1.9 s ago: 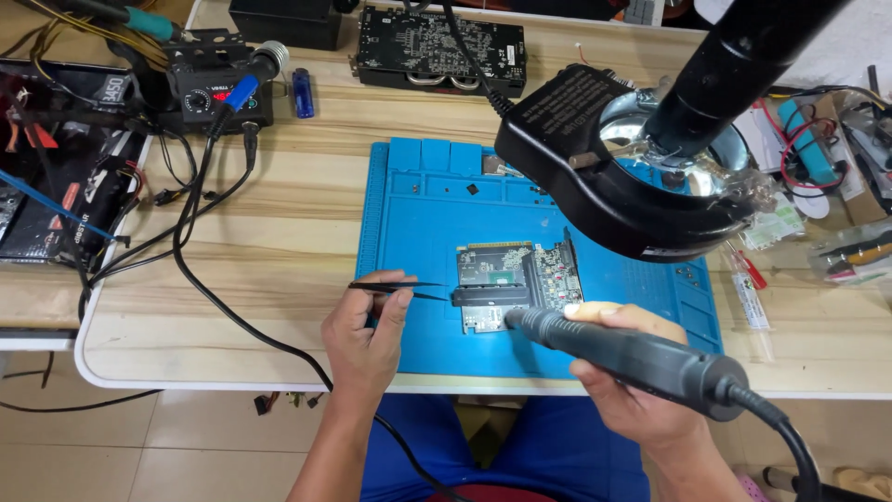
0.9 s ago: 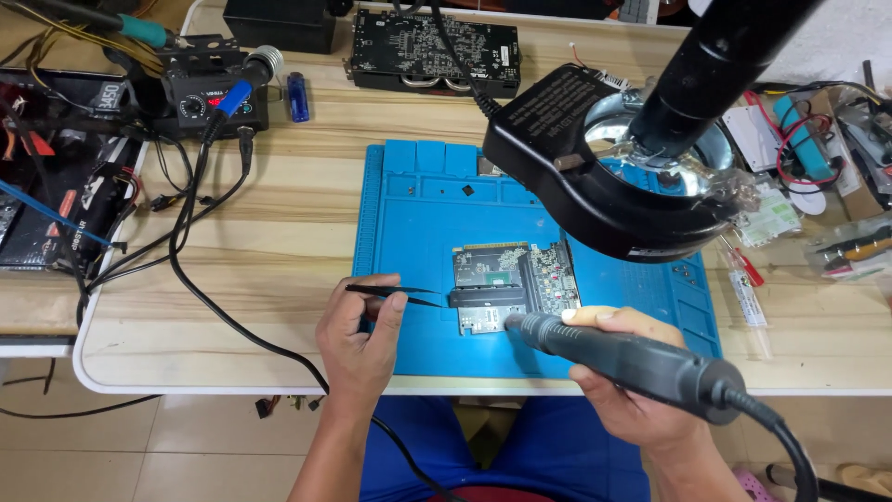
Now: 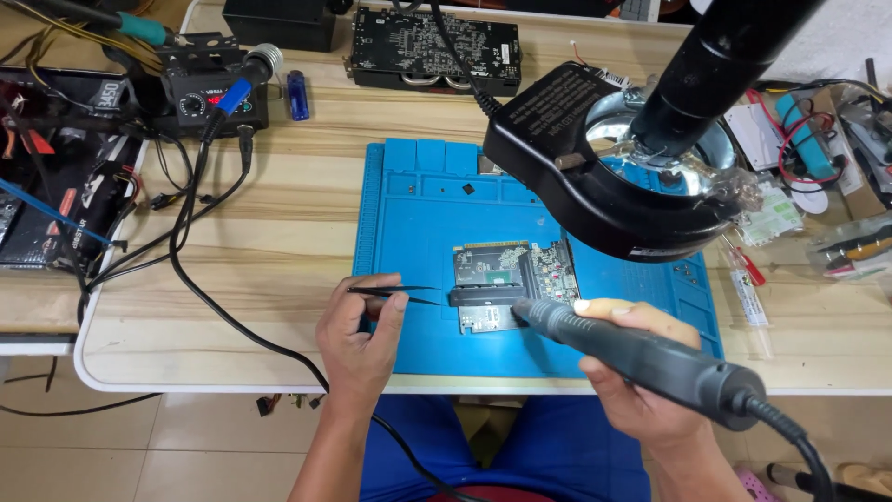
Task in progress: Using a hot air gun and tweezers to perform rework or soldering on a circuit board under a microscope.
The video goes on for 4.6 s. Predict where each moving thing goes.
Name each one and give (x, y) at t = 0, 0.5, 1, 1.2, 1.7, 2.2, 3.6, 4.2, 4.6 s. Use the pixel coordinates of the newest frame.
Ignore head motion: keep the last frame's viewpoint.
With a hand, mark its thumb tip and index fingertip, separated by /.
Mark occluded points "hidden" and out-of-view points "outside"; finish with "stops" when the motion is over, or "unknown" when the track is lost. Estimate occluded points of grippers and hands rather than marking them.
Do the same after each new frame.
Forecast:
black tweezers: (394, 293) (397, 292) (398, 292) (404, 294) (474, 318) (478, 317) (480, 310) stops
left hand: (400, 296)/(395, 318) (403, 297)/(393, 323) (405, 297)/(393, 325) (415, 301)/(402, 327) (490, 321)/(489, 305) (493, 317)/(491, 306) (491, 309)/(491, 303) stops
right hand: (588, 365)/(609, 316) (587, 370)/(606, 316) (579, 376)/(596, 321) (586, 373)/(598, 319) (608, 372)/(633, 321) (600, 371)/(620, 320) (597, 370)/(622, 317) (590, 370)/(610, 317) (592, 369)/(612, 316)

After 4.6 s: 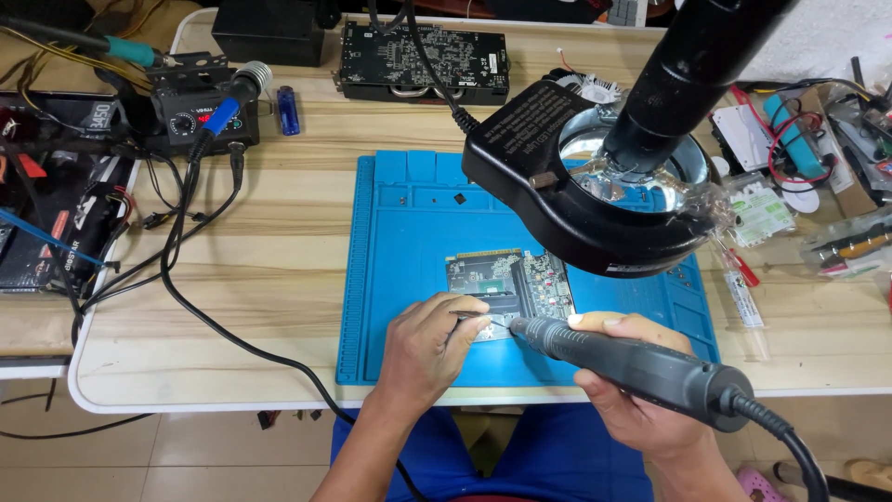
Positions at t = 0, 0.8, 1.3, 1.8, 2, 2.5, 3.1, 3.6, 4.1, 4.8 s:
right hand: (584, 377)/(602, 323) (587, 377)/(605, 324) (587, 377)/(605, 324) (584, 375)/(602, 322) (583, 375)/(602, 322) (585, 374)/(609, 317) (582, 373)/(611, 318) (584, 369)/(612, 314) (584, 370)/(609, 314) (590, 367)/(619, 314)

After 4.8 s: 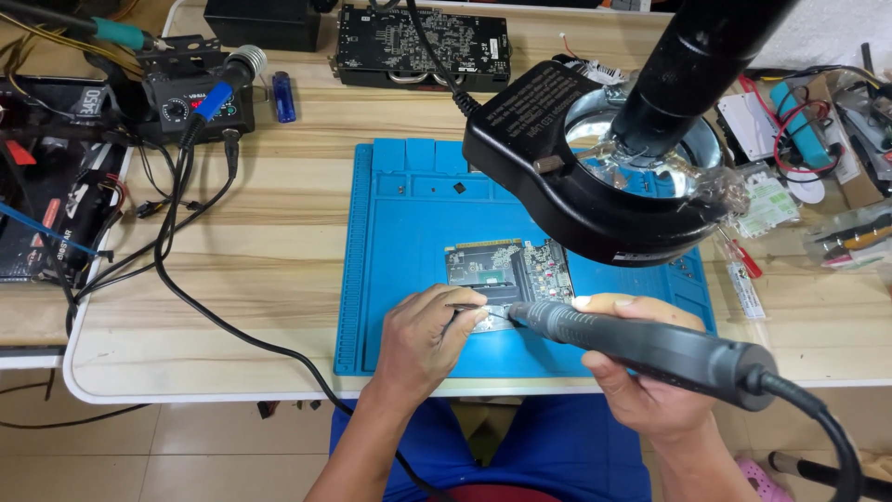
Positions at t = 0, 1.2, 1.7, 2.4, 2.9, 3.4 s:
gray hot air gun: (643, 346) (630, 335) (638, 339) (646, 345) (657, 351) (662, 354)
left hand: (480, 308)/(481, 304) (478, 308)/(482, 305) (479, 308)/(481, 305) (482, 311)/(481, 306) (478, 313)/(477, 308) (468, 313)/(459, 319)
right hand: (591, 358)/(621, 304) (583, 351)/(608, 299) (590, 354)/(619, 300) (597, 359)/(625, 304) (603, 365)/(624, 309) (611, 365)/(632, 313)

